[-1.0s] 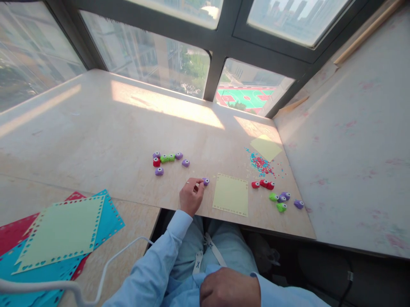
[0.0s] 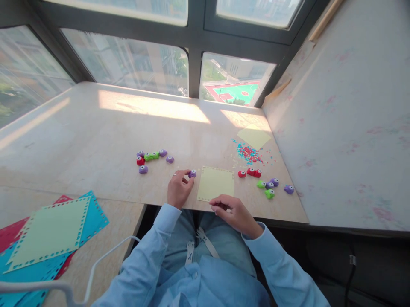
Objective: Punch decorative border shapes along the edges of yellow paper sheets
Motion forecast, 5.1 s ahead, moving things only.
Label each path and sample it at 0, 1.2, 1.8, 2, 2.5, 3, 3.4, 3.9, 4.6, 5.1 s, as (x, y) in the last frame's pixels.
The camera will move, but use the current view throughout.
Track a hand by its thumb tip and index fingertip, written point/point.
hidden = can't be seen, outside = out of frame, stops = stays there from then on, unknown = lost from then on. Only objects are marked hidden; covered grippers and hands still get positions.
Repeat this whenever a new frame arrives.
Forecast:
purple craft punch: (192, 174) (238, 182) (239, 178) (238, 179) (238, 179) (235, 177) stops
left hand: (192, 178)/(192, 173) (231, 194)/(226, 174) (231, 192)/(226, 174) (231, 192)/(226, 174) (231, 192)/(227, 174) (232, 195)/(227, 175) (231, 194)/(227, 175) (231, 194)/(228, 175) (229, 191)/(227, 175) (229, 191)/(226, 175)
right hand: (212, 207)/(209, 205) (237, 183)/(235, 180) (241, 179)/(237, 175) (242, 179)/(239, 176) (241, 180)/(238, 176) (236, 179)/(235, 174) (236, 180)/(233, 176) (236, 178)/(233, 175) stops

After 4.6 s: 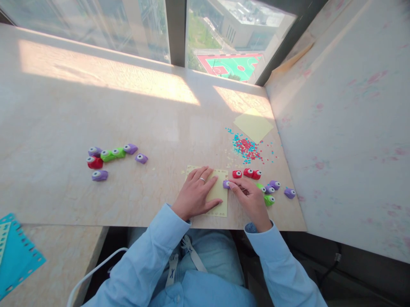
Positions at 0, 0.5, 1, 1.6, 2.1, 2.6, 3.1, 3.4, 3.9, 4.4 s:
purple craft punch: (227, 184) (226, 183) (226, 184) (228, 183) (228, 183) (228, 181) (228, 182) (231, 184) (242, 181) (243, 182)
left hand: (221, 201)/(218, 179) (221, 201)/(218, 180) (221, 202)/(218, 180) (222, 202)/(218, 182) (221, 202)/(217, 183) (218, 196)/(217, 182) (216, 192)/(215, 183) (215, 191)/(216, 184) (214, 189)/(214, 185) (207, 190)/(212, 184)
right hand: (231, 183)/(228, 182) (230, 182)/(227, 181) (228, 182)/(231, 184) (227, 184)/(231, 182) (226, 184)/(230, 180) (223, 182)/(227, 178) (224, 182)/(231, 184) (233, 181)/(239, 186) (241, 188)/(238, 178) (220, 200)/(217, 197)

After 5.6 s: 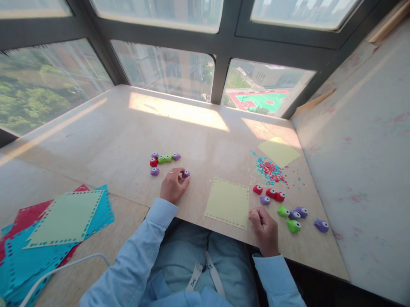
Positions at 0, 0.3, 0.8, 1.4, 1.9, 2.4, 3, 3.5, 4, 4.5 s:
yellow paper sheet with punched border: (228, 203) (228, 203) (228, 203) (229, 197) (225, 196) (218, 194) (233, 190) (233, 199) stops
purple craft punch: (185, 174) (201, 184) (209, 186) stops
left hand: (187, 177)/(185, 171) (202, 187)/(202, 181) (210, 190)/(211, 182) (212, 193)/(212, 182) (213, 193)/(212, 182) (210, 191)/(212, 182) (210, 191)/(212, 182) (209, 188)/(211, 180) (206, 186)/(212, 181) (209, 186)/(213, 181)
right hand: (253, 211)/(252, 220) (253, 210)/(251, 218) (256, 208)/(255, 208) (256, 208)/(256, 203) (249, 196)/(243, 197) (231, 198)/(225, 196) (249, 193)/(245, 198) (250, 203)/(246, 204) (251, 203)/(247, 201) (250, 202)/(244, 201)

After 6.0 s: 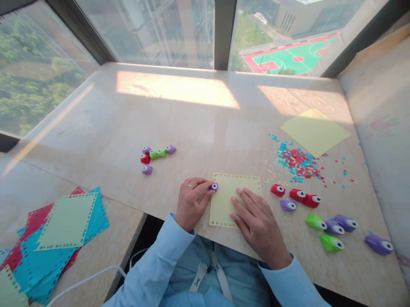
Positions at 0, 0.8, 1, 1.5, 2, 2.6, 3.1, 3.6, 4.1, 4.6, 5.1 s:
purple craft punch: (213, 187) (213, 187) (212, 186) (214, 187) (214, 188) (213, 185) (213, 184) (211, 182) (209, 181) (208, 182) (236, 211)
left hand: (213, 190)/(214, 184) (213, 191)/(213, 184) (212, 191)/(210, 181) (215, 177)/(206, 182) (218, 183)/(210, 183) (212, 184)/(212, 181) (214, 185)/(212, 177) unknown
right hand: (234, 214)/(230, 199) (234, 214)/(230, 199) (240, 215)/(236, 200) (257, 212)/(250, 205) (260, 211)/(252, 207) (263, 212)/(254, 209) (261, 211)/(252, 209) (254, 208)/(247, 207) (254, 210)/(247, 209) (271, 212)/(261, 207) (255, 228)/(245, 211)

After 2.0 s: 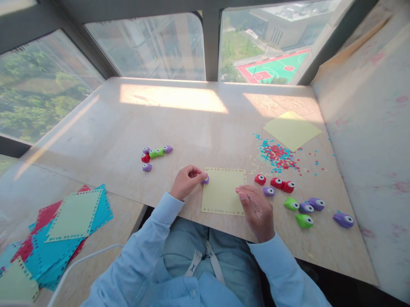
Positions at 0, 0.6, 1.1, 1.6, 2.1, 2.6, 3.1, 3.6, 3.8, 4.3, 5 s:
purple craft punch: (205, 180) (206, 179) (206, 178) (204, 177) (202, 176) (200, 175) (222, 195) (255, 197) (261, 191) (255, 188) (254, 189)
right hand: (242, 195)/(236, 192) (244, 195)/(238, 193) (243, 194)/(236, 194) (238, 193)/(234, 195) (238, 195)/(234, 196) (251, 195)/(245, 194) (236, 206)/(231, 196) (253, 199)/(255, 190) (260, 196)/(260, 185) (258, 192)/(253, 181) (261, 192)/(252, 181)

